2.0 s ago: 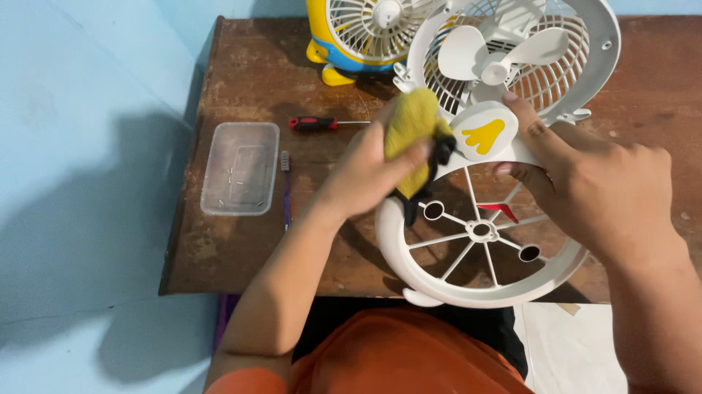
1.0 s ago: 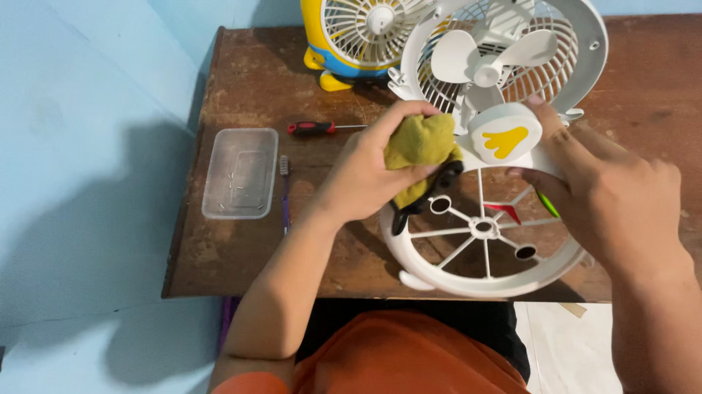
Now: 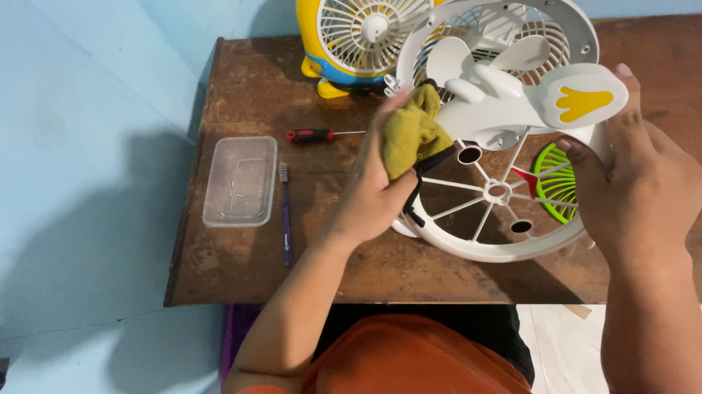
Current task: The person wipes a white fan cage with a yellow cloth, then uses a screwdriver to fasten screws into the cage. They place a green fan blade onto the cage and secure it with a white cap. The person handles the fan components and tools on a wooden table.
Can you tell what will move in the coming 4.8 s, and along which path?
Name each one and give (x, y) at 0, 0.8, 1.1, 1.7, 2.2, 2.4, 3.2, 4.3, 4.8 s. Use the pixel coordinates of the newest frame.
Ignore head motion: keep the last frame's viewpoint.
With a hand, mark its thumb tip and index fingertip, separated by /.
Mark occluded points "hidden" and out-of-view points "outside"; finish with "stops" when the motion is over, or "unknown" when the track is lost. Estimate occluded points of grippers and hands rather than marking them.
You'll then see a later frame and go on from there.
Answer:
white spoked fan cage: (498, 178) (485, 174) (491, 177) (490, 182) (492, 186) (489, 184) (488, 187) (489, 199) (495, 188)
yellow cloth with black trim: (415, 137) (412, 135) (419, 147) (428, 148) (430, 153) (443, 145) (485, 139) (448, 167) (439, 163)
left hand: (416, 165)/(404, 92) (432, 162)/(434, 92) (437, 178)/(446, 109) (454, 173)/(457, 120) (454, 179)/(459, 128) (476, 168)/(449, 130) (498, 123)/(483, 88) (468, 207)/(462, 139) (453, 195)/(468, 134)
right hand: (559, 144)/(623, 70) (551, 175)/(632, 100) (557, 147)/(592, 114) (573, 149)/(578, 142) (576, 151)/(581, 149) (575, 154)/(579, 146) (576, 154)/(582, 146) (566, 164)/(577, 166) (587, 162)/(592, 151)

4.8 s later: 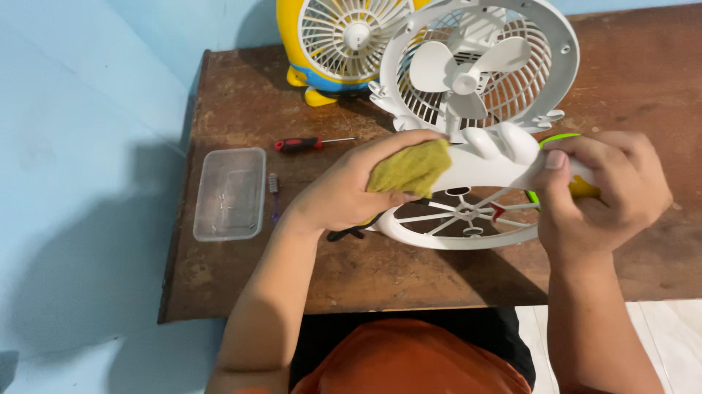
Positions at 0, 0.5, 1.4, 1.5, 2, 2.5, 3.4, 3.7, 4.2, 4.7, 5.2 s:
yellow cloth with black trim: (409, 172) (400, 165) (408, 168) (414, 165) (406, 166) (378, 180) (407, 156) (393, 168) (378, 181) (434, 156) (463, 112)
left hand: (424, 204)/(436, 141) (424, 164)/(418, 141) (437, 195)/(417, 143) (440, 187)/(419, 153) (434, 175)/(422, 151) (390, 197)/(394, 155) (428, 144)/(430, 139) (416, 166)/(404, 130) (403, 204)/(409, 155) (470, 169)/(434, 143) (500, 110)/(468, 83)
right hand: (556, 160)/(558, 149) (552, 146)/(558, 145) (549, 161)/(553, 155) (550, 161)/(554, 153) (545, 155)/(549, 153) (545, 154)/(548, 151) (541, 154)/(546, 151) (549, 157)/(550, 147) (550, 152)/(554, 152) (555, 154)/(560, 152) (546, 153)/(559, 155)

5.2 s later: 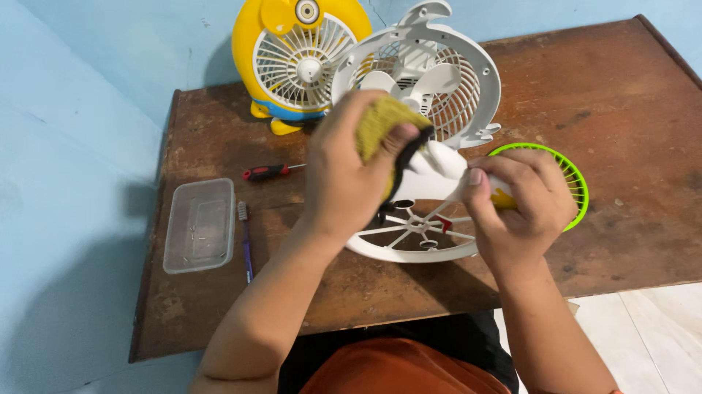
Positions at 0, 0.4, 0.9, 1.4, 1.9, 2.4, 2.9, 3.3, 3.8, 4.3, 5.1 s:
white spoked fan cage: (418, 208) (416, 209) (418, 210) (417, 210) (414, 206) (410, 206) (391, 205) (378, 215) (380, 204) (386, 196) (390, 194)
yellow cloth with black trim: (392, 134) (414, 147) (390, 147) (366, 136) (375, 163) (329, 205) (339, 154) (375, 157) (413, 155) (439, 164) (377, 148)
left hand: (417, 132)/(397, 108) (439, 148)/(425, 126) (405, 128)/(416, 118) (377, 105)/(381, 94) (367, 172)/(355, 143) (329, 205)/(324, 182) (363, 161)/(337, 142) (394, 162)/(367, 129) (402, 167)/(405, 141) (446, 181)/(433, 144) (370, 160)/(370, 122)
right hand: (475, 166)/(485, 167) (469, 168)/(481, 170) (472, 167)/(484, 168) (471, 162)/(482, 163) (477, 163)/(485, 162) (494, 170)/(492, 165) (506, 180)/(531, 165) (425, 210)/(453, 164) (430, 212)/(452, 168) (436, 206)/(465, 163) (437, 206)/(462, 164)

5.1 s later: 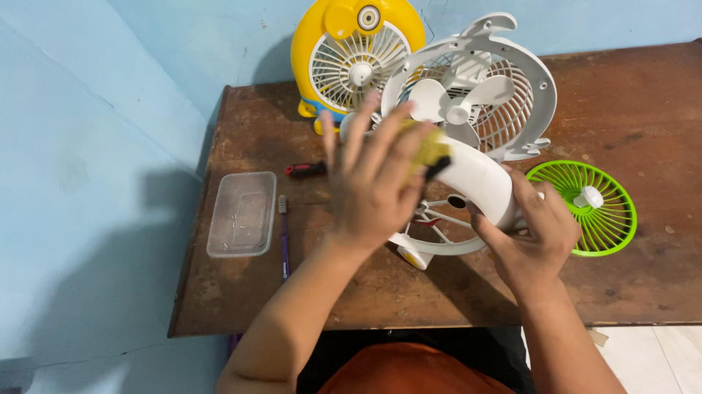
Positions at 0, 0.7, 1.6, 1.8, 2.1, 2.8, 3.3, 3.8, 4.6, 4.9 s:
white spoked fan cage: (430, 195) (422, 196) (412, 193) (418, 193) (418, 197) (425, 217) (436, 214) (437, 217) (441, 214) (444, 214)
yellow cloth with black trim: (426, 148) (455, 171) (346, 138) (353, 160) (354, 146) (427, 169) (377, 189) (404, 182) (362, 188) (331, 197)
left hand: (417, 158)/(423, 122) (445, 171)/(459, 139) (345, 115)/(348, 107) (359, 134)/(363, 115) (358, 116)/(364, 118) (436, 156)/(424, 136) (376, 168)/(377, 154) (408, 163)/(407, 147) (355, 167)/(368, 160) (318, 185)/(326, 164)
right hand: (476, 210)/(506, 170) (474, 207)/(505, 168) (481, 202)/(501, 169) (488, 200)/(511, 166) (483, 199)/(510, 167) (466, 201)/(479, 146) (475, 203)/(503, 160) (477, 210)/(509, 171) (479, 207)/(511, 164) (488, 198)/(517, 156)

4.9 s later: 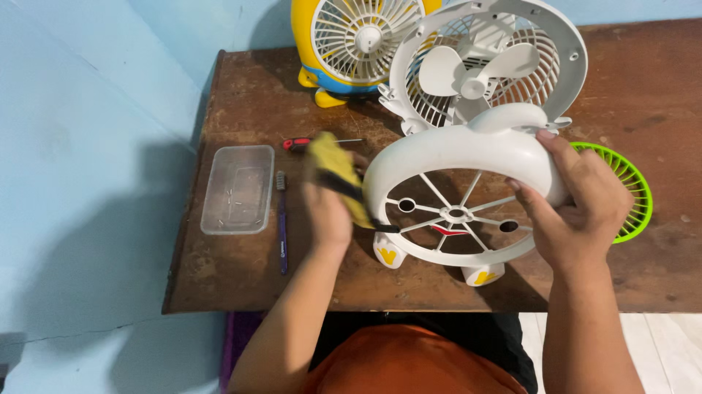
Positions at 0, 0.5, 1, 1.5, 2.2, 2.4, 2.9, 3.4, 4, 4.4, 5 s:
white spoked fan cage: (461, 197) (471, 190) (473, 188) (470, 184) (465, 185) (463, 186) (456, 192) (440, 161) (464, 141) (503, 133) (460, 162)
yellow cloth with black trim: (338, 177) (364, 199) (377, 181) (371, 148) (409, 134) (436, 136) (416, 131) (344, 129) (403, 163) (464, 177) (570, 178)
left hand: (325, 164)/(333, 141) (377, 203)/(351, 167) (385, 180)/(368, 147) (380, 145)/(380, 138) (433, 135)/(415, 113) (461, 147)/(427, 118) (438, 134)/(421, 115) (352, 99)/(361, 89) (411, 136)/(419, 124) (491, 162)/(475, 134) (548, 190)/(568, 163)
right hand: (508, 181)/(545, 135) (530, 163)/(563, 130) (535, 166)/(575, 127) (527, 164)/(566, 131) (518, 173)/(562, 134) (514, 169)/(556, 133) (501, 172)/(541, 132) (494, 181)/(536, 140) (410, 245)/(460, 166) (575, 187)/(581, 150) (598, 198)/(548, 170)

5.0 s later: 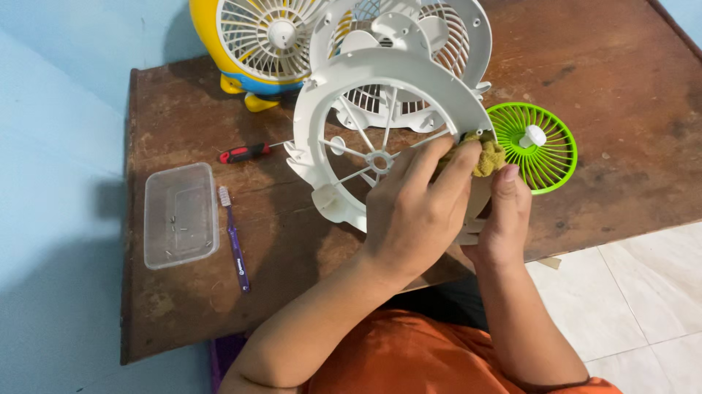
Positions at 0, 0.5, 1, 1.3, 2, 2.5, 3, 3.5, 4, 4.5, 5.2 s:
white spoked fan cage: (386, 153) (387, 160) (384, 164) (396, 151) (405, 143) (403, 145) (446, 125) (445, 116) (493, 93) (464, 108) (475, 103)
yellow cloth with black trim: (478, 155) (475, 168) (469, 167) (476, 194) (464, 220) (463, 231) (444, 225) (451, 220) (477, 201) (474, 217) (455, 211)
left hand: (463, 169)/(471, 141) (470, 187)/(477, 162) (466, 189)/(473, 171) (463, 209)/(468, 195) (449, 239)/(452, 223) (455, 247)/(457, 238) (435, 238)/(438, 218) (448, 235)/(445, 219) (472, 220)/(475, 197) (472, 236)/(477, 202) (446, 241)/(460, 200)
right hand: (515, 168)/(472, 146) (517, 160)/(472, 147) (503, 160)/(460, 149) (513, 148)/(465, 132) (541, 150)/(494, 128) (532, 158)/(486, 136) (594, 164)/(536, 136) (591, 159)/(539, 124) (586, 212)/(500, 174) (597, 201)/(518, 164) (612, 208)/(514, 177)

